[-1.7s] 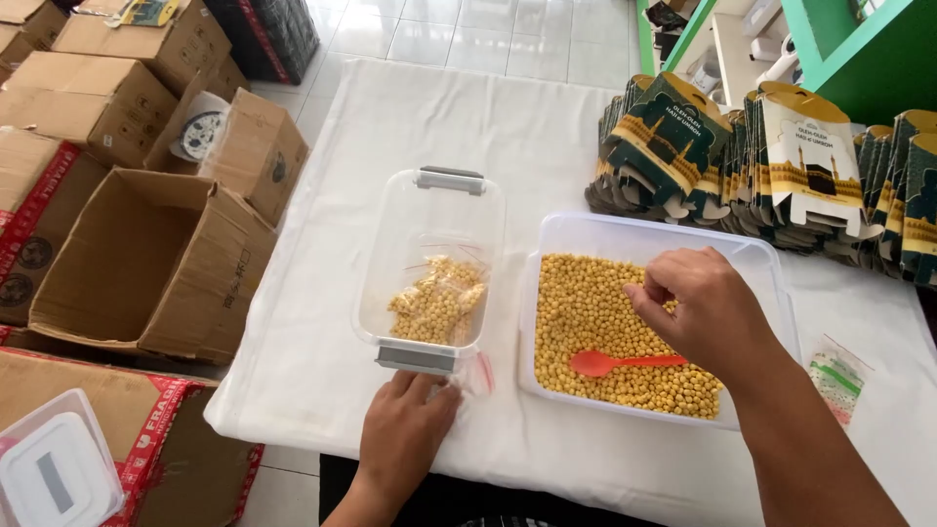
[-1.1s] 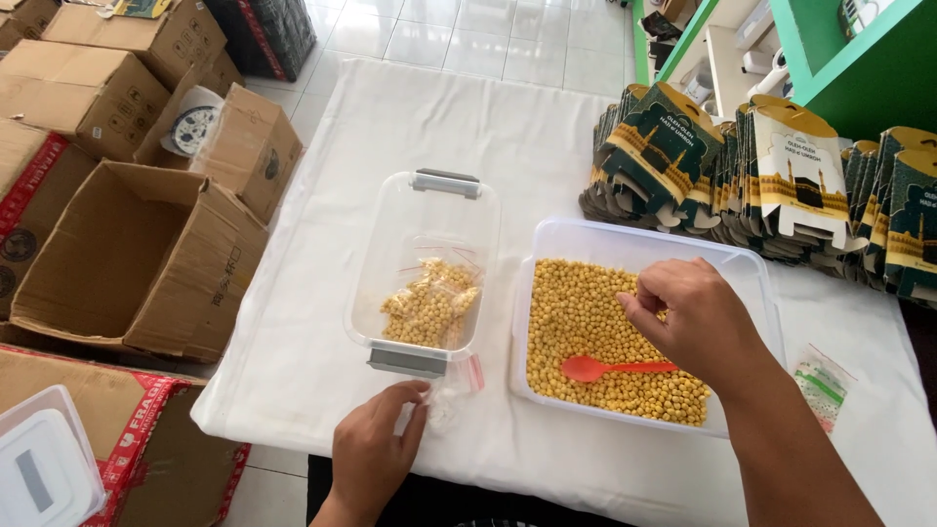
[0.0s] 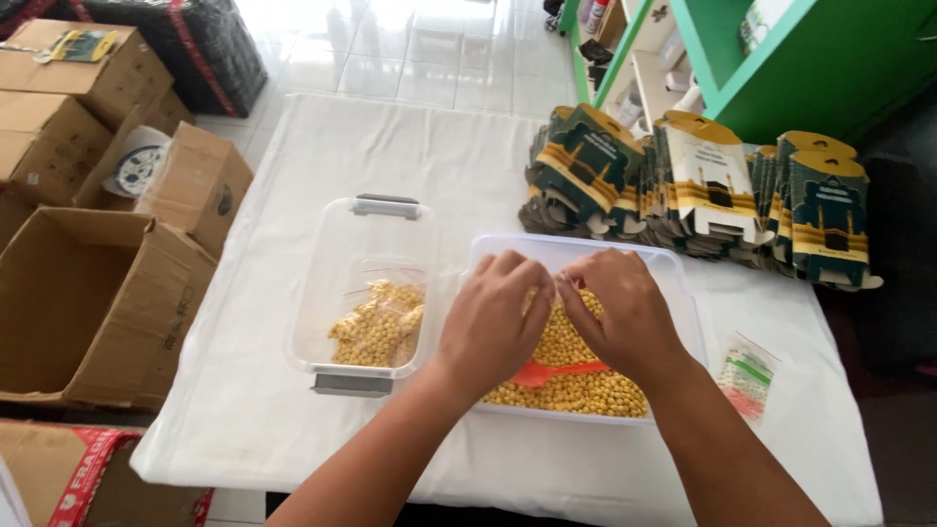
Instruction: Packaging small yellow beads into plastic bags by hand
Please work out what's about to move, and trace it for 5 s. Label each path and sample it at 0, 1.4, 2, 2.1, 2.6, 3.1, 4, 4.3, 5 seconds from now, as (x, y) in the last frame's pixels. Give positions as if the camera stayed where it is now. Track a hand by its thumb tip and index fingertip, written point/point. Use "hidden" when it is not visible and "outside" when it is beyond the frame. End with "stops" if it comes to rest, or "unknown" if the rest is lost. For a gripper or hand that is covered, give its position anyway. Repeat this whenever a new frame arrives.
red plastic spoon: (553, 372) (553, 372) (553, 372) (553, 372) (553, 372) (553, 372) (545, 372) (563, 300) (559, 362)
small clear zip bag: (555, 281) (570, 280) (571, 283) (567, 282) (576, 282) (575, 286) (559, 272) stops
left hand: (545, 291)/(543, 288) (567, 282)/(562, 287) (563, 290)/(551, 298) (571, 281)/(554, 286) (582, 306)/(593, 259) (587, 307)/(592, 266) (572, 293)/(563, 258) (576, 279)/(557, 245) (572, 289)/(567, 249)
right hand: (551, 287)/(561, 283) (569, 282)/(577, 300) (582, 278)/(592, 305) (580, 276)/(593, 300) (584, 276)/(600, 303) (583, 277)/(599, 306) (576, 373)/(574, 372) (577, 297)/(575, 304) (586, 358)/(580, 361)

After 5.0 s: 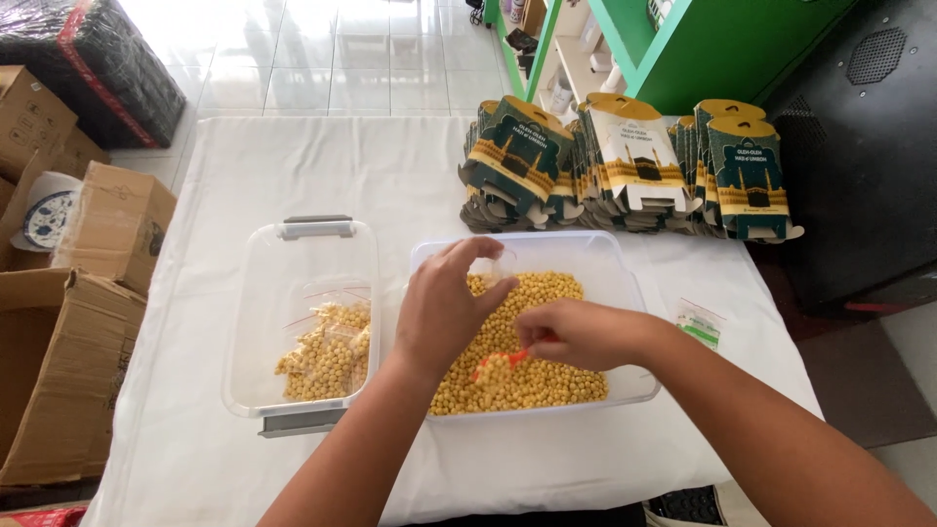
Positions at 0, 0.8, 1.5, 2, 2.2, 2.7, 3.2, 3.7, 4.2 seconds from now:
red plastic spoon: (512, 359) (559, 269) (581, 262) (491, 340) (489, 371) (525, 350) (562, 272) (547, 262) (530, 316)
small clear zip bag: (496, 269) (507, 293) (504, 273) (502, 276) (501, 276) (495, 282) (507, 291) (501, 290) (494, 265)
left hand: (511, 286)/(500, 247) (524, 310)/(513, 269) (528, 286)/(513, 251) (513, 284)/(506, 256) (511, 287)/(504, 255) (512, 296)/(504, 258) (515, 308)/(510, 266) (518, 304)/(511, 268) (494, 255)/(497, 220)
right hand: (537, 351)/(533, 354) (578, 254)/(588, 269) (611, 251)/(615, 261) (516, 321)/(510, 332) (521, 353)/(514, 357) (549, 338)/(535, 344) (588, 257)/(592, 268) (567, 245)/(588, 261) (573, 305)/(556, 312)

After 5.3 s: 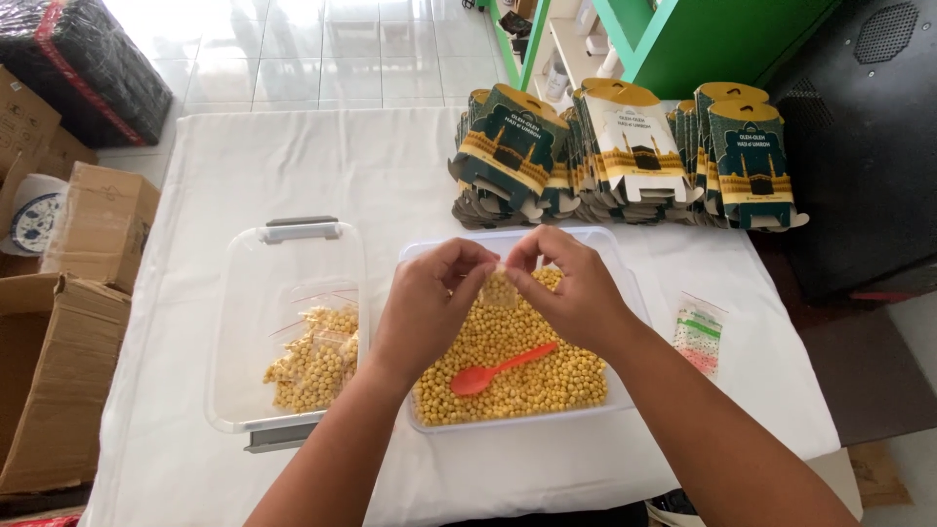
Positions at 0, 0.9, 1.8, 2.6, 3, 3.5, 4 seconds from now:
small clear zip bag: (498, 285) (498, 292) (460, 267) (334, 351) (287, 382) stops
small clear zip bag: hidden hidden hidden hidden hidden (355, 448) (397, 468)
left hand: (493, 267)/(495, 261) (489, 276)/(493, 278) (454, 255)/(444, 253) (304, 357)/(307, 332) (368, 457)/(367, 439) (339, 448)/(338, 452) (386, 475)/(387, 474)
right hand: (506, 271)/(510, 269) (500, 275)/(509, 277) (505, 269)/(509, 261) (498, 284)/(509, 286) (504, 289)/(514, 294) stops

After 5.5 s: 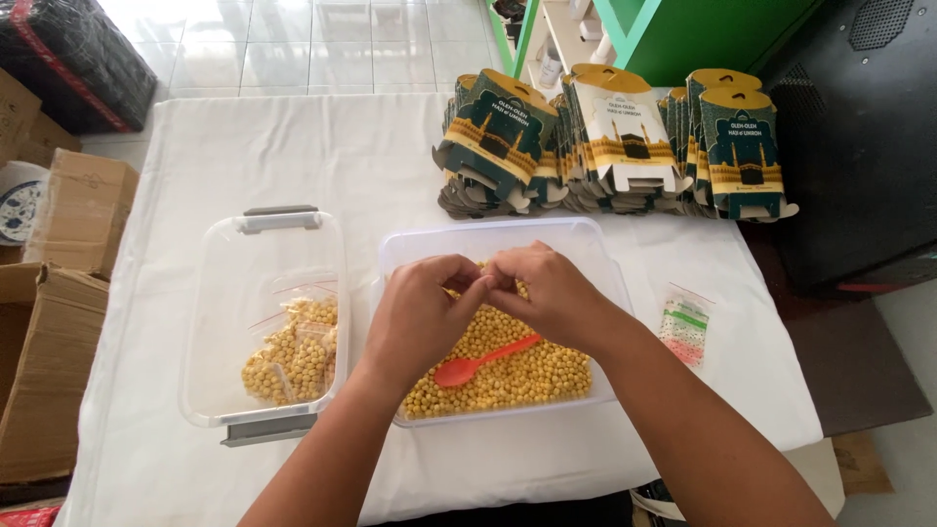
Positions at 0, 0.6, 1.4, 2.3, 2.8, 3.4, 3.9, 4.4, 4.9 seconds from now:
small clear zip bag: (485, 274) (483, 273) (488, 279) (492, 278) (495, 281) (494, 286) (491, 288) (468, 263) (468, 268)
left hand: (490, 284)/(485, 285) (481, 278)/(476, 290) (484, 290)/(471, 297) (502, 293)/(497, 253) (501, 295)/(501, 253) (500, 295)/(501, 264) (494, 293)/(492, 272) (484, 271)/(463, 254) (489, 276)/(470, 257)
right hand: (480, 290)/(495, 301) (479, 277)/(482, 291) (487, 276)/(507, 295) (494, 273)/(505, 284) (495, 271)/(507, 280) (495, 282)/(508, 282) (499, 282)/(497, 271) (492, 370)/(487, 362) (514, 358)/(511, 361)

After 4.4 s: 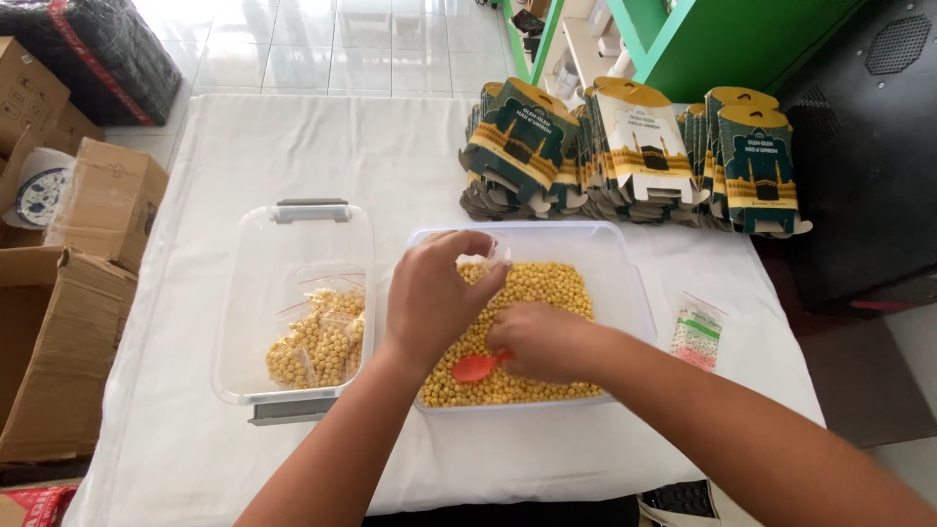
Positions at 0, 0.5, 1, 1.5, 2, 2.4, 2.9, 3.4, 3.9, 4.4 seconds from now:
red plastic spoon: (489, 363) (510, 368) (528, 342) (572, 264) (526, 271) (537, 259) (513, 325) (525, 360) (583, 273) (543, 267)
small clear zip bag: (493, 259) (492, 264) (497, 273) (503, 285) (502, 288) (496, 281) (492, 253) (495, 264) (507, 286) (502, 287)
left hand: (509, 267)/(489, 250) (513, 272)/(494, 254) (511, 276)/(503, 259) (514, 292)/(509, 270) (528, 301)/(514, 260) (518, 292)/(504, 257) (516, 264)/(499, 238) (515, 274)/(503, 242) (517, 292)/(516, 263) (518, 293)/(510, 264)
right hand: (510, 365)/(504, 358) (529, 357)/(526, 359) (550, 336)/(539, 344) (581, 256)/(585, 267) (552, 266)/(570, 269) (560, 240)/(567, 255) (537, 309)/(534, 324) (548, 346)/(541, 356) (606, 257)/(602, 270) (575, 260)/(580, 270)

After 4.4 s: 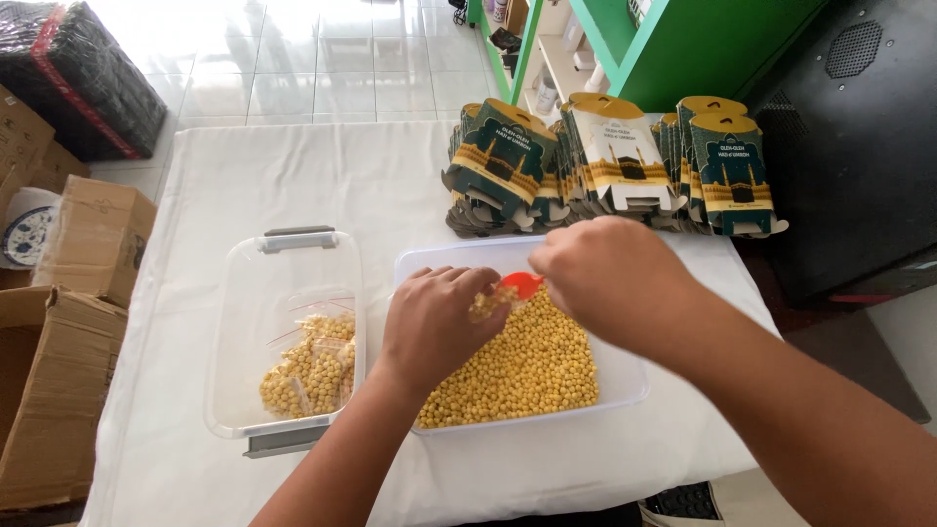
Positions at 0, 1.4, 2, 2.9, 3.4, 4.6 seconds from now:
red plastic spoon: (526, 283) (507, 328) (515, 366) (531, 270) (518, 262) (500, 356)
small clear zip bag: (489, 303) (474, 269) (476, 271) (490, 290) (479, 292) (486, 277)
left hand: (505, 308)/(496, 280) (490, 275)/(486, 232) (487, 277)/(488, 244) (502, 300)/(503, 263) (500, 295)/(492, 258) (495, 282)/(484, 258)
right hand: (557, 273)/(564, 282) (540, 305)/(527, 313) (536, 354)/(526, 359) (549, 263)/(560, 270) (552, 249)/(567, 271) (491, 265)/(497, 271)

